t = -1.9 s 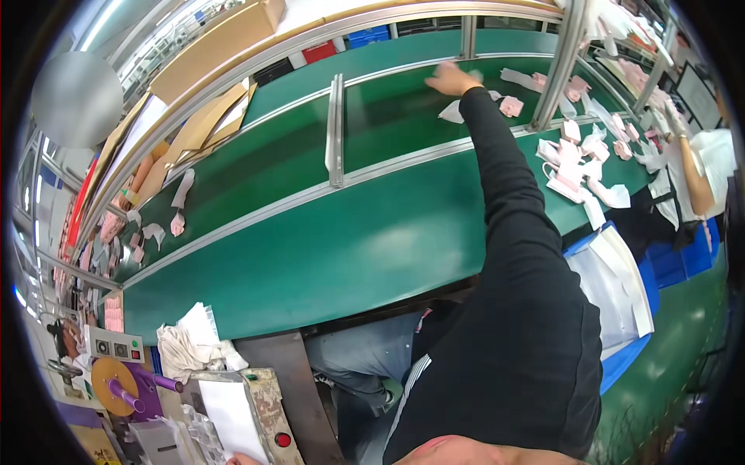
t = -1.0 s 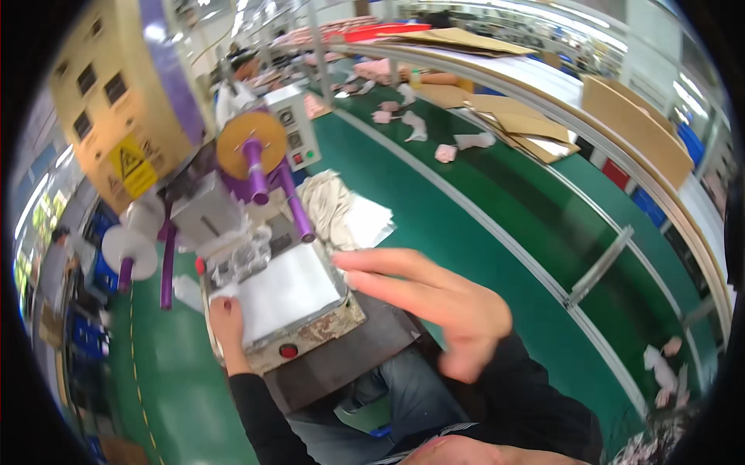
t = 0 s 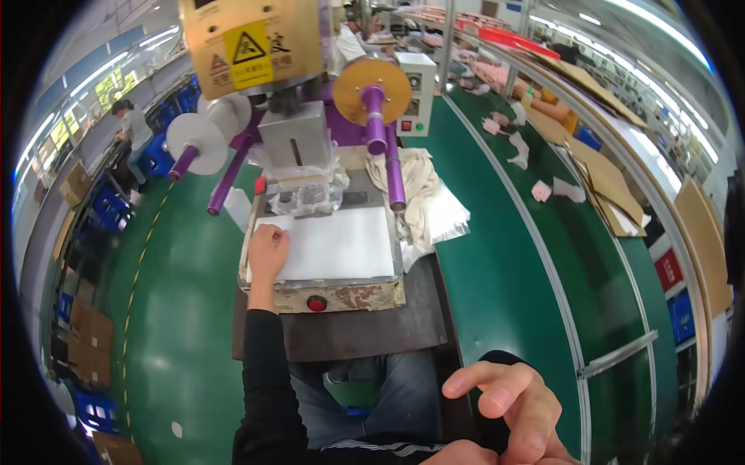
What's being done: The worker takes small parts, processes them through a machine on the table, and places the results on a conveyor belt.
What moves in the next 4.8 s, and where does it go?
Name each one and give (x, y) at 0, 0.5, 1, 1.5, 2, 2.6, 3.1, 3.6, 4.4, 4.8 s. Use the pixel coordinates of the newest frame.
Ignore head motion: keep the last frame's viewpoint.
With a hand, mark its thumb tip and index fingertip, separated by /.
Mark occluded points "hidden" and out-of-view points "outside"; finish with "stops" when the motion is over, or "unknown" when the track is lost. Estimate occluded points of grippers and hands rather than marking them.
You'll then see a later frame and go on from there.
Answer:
right hand: outside (521, 451)/(512, 444) (540, 437)/(512, 424) (545, 438)/(527, 420) (562, 412)/(545, 414) (505, 245)/(498, 242) (502, 268)/(493, 260) (498, 272)/(489, 266) (564, 443)/(535, 443) (586, 450)/(565, 446)

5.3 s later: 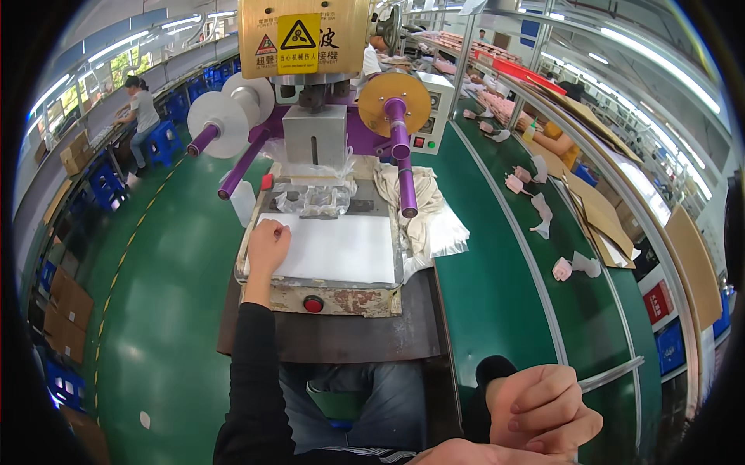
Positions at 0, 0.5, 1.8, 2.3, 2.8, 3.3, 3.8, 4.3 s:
left hand: (287, 228)/(281, 231) (285, 230)/(279, 232) (282, 228)/(276, 232) (270, 233)/(266, 234) (294, 226)/(289, 230) (289, 227)/(284, 231) stops
right hand: (546, 448)/(521, 448) (539, 453)/(514, 443) (589, 432)/(566, 435) (553, 419)/(542, 408) (502, 430)/(509, 411) (498, 427)/(507, 412) (506, 435)/(456, 387) (550, 429)/(412, 443)

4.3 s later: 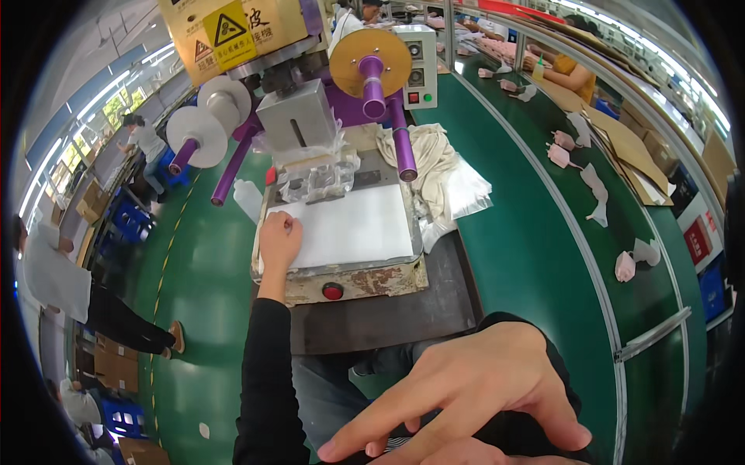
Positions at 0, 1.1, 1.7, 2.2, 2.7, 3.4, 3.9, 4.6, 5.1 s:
pink charger with white-sleeved cable: (625, 267) (625, 267) (625, 267) (625, 267) (625, 267) (625, 267) (625, 267) (625, 267) (644, 287)
right hand: (580, 439)/outside (600, 369)/(575, 396) (597, 343)/(576, 360) (543, 357)/(548, 321) (620, 356)/(580, 367) (641, 353)/(593, 363) unknown

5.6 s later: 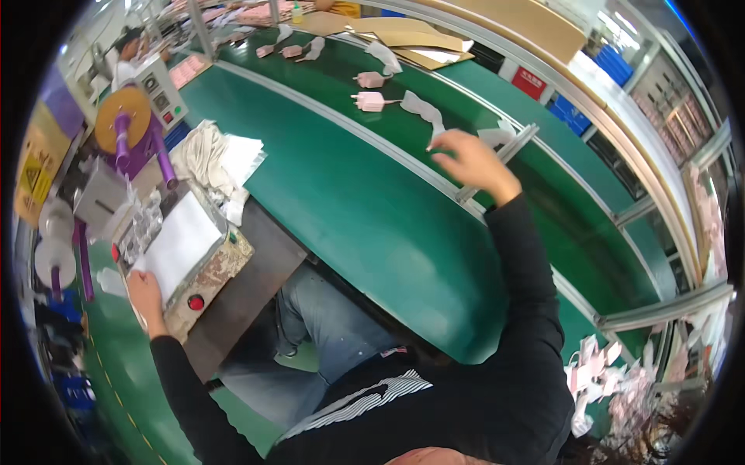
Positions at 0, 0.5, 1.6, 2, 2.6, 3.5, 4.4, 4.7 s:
pink charger with white-sleeved cable: (469, 135) (492, 138) (153, 220) (147, 219) (153, 222) (153, 222) (186, 359) (189, 362)
pink charger with white-sleeved cable: (370, 102) (370, 102) (370, 102) (370, 102) (370, 102) (423, 123) (153, 218) (149, 215)
left hand: (146, 273)/(143, 278) (161, 262)/(153, 263) (162, 267)/(157, 271) (162, 267)/(157, 272) (171, 316)/(164, 318) (286, 290)/(279, 303) (165, 354)/(158, 328) (172, 363)/(166, 342)
right hand: (436, 162)/(433, 149) (482, 129)/(479, 130) (158, 224)/(158, 194) (154, 225)/(152, 204) (229, 228)/(232, 209) (426, 130)/(418, 115) (157, 223)/(157, 202) (154, 222)/(159, 198)

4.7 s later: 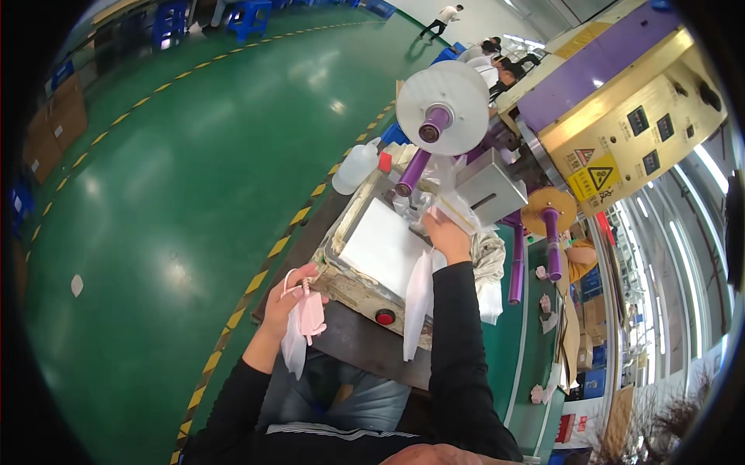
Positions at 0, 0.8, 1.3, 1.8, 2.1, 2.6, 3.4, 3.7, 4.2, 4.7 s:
pink charger with white-sleeved cable: (311, 314) (315, 305) (405, 353) outside outside stops
pink charger with white-sleeved cable: (435, 214) (442, 231) (442, 231) (442, 231) (442, 231) (442, 231) (323, 310) (331, 315) (331, 311) (310, 301)
pink charger with white-sleeved cable: (537, 394) (537, 394) (537, 394) (537, 394) (537, 394) (564, 400) (448, 241) (439, 217) (434, 218) (438, 232)
left hand: (300, 289)/(313, 265) (314, 280)/(321, 256) (399, 381)/(398, 311) (402, 414)/(410, 412) (417, 313)/(414, 307) (406, 247)/(390, 234) (325, 288)/(323, 260) (326, 297)/(327, 267) (324, 295)/(330, 273) (298, 267)/(311, 264)
right hand: (426, 219)/(442, 214) (425, 347)/(440, 333) (364, 375)/(391, 308) outside (537, 414)/(547, 411) (537, 400)/(544, 391) (437, 245)/(440, 242) (430, 218)/(443, 209) (426, 228)/(436, 217) (420, 393)/(428, 368)

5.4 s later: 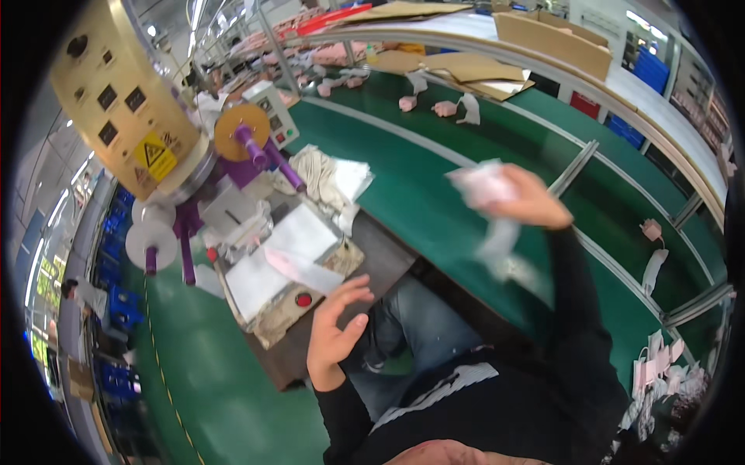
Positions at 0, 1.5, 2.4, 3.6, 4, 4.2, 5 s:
pink charger with white-sleeved cable: (489, 186) (651, 269) hidden hidden hidden hidden hidden
pink charger with white-sleeved cable: (251, 241) (256, 233) (276, 334) (291, 339) (280, 367) (307, 355) (652, 259)
pink charger with white-sleeved cable: (443, 109) (465, 129) (277, 218) (259, 228) stops
left hand: (361, 315)/(361, 286) (263, 248)/(264, 256) (263, 328)/(246, 320) (278, 332)/(262, 322) (291, 359)/(276, 345) (370, 364)/(347, 348) (385, 281)/(373, 279)
right hand: (497, 215)/(495, 192) (465, 144)/(473, 130) (284, 220)/(290, 212) (358, 269)/(345, 243) (325, 341)/(314, 365) (323, 333)/(305, 331) (646, 230)/(653, 244)

